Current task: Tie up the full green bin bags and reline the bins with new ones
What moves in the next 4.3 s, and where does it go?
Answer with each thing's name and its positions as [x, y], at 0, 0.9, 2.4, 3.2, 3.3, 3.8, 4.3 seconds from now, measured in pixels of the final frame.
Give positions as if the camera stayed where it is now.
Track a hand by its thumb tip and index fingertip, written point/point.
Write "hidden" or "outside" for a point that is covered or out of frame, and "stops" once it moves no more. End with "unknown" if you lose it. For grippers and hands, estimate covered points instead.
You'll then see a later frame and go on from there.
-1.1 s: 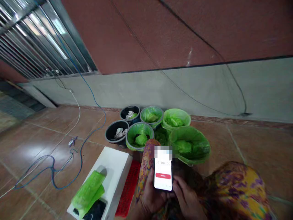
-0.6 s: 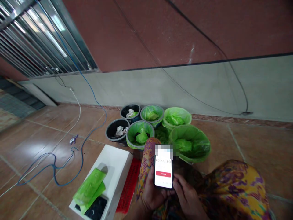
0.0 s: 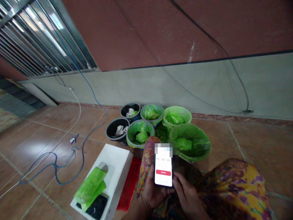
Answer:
smartphone: [163, 167] [163, 168] [163, 168] [147, 164] [141, 164] [120, 169] [117, 167]
left hand: [153, 165]/[170, 169] [153, 165]/[169, 169] [153, 164]/[170, 169] [139, 163]/[157, 163] [133, 164]/[151, 164] [116, 171]/[129, 167] [116, 169]/[125, 164]
right hand: [174, 181]/[170, 174] [174, 181]/[169, 173] [174, 180]/[169, 173] [160, 167]/[156, 164] [153, 166]/[150, 164] [128, 165]/[129, 172] [123, 162]/[125, 171]

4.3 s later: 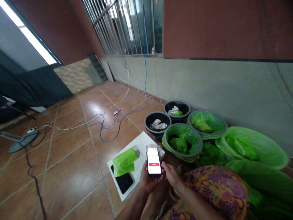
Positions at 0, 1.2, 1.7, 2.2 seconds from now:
left hand: [149, 160]/[160, 163] [145, 162]/[154, 165] [149, 170]/[152, 171] [168, 188]/[169, 191]
right hand: [161, 161]/[158, 170] [159, 160]/[156, 167] [157, 161]/[154, 169] [166, 168]/[161, 168]

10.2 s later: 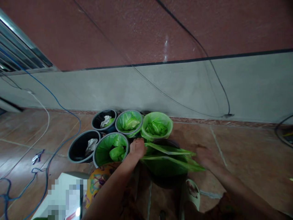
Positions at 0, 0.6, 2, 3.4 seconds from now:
left hand: [145, 149]/[143, 144] [164, 162]/[165, 162] [168, 147]/[163, 150] [158, 142]/[161, 146]
right hand: [193, 157]/[190, 151] [171, 150]/[170, 152] [180, 131]/[179, 137] unknown

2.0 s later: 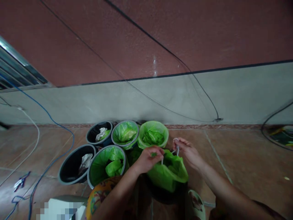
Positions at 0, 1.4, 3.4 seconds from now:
green drawstring bin bag: [168, 171] [166, 176] [162, 174]
left hand: [164, 159]/[160, 162] [156, 153]/[159, 157] [154, 149]/[158, 154]

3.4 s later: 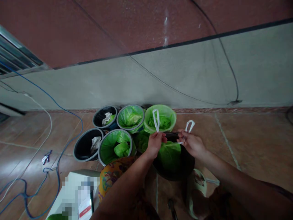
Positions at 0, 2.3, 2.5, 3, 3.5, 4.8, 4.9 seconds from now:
left hand: [162, 132]/[166, 137] [172, 137]/[171, 147] [170, 136]/[172, 143] [170, 146]/[173, 145] [168, 144]/[172, 143] stops
right hand: [178, 133]/[178, 133] [171, 140]/[173, 146] [177, 135]/[180, 142] [178, 147]/[177, 148] [170, 144]/[166, 145] [172, 139]/[168, 139] [172, 140]/[169, 142]

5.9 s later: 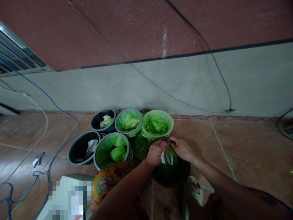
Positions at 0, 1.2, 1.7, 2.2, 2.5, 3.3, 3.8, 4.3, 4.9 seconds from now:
left hand: [165, 149]/[167, 150] [162, 149]/[162, 151] [160, 149]/[159, 154] [168, 144]/[166, 145] [173, 154]/[170, 155] [168, 148]/[163, 146] [165, 151]/[168, 152] [164, 146]/[166, 145] [165, 148]/[166, 149]

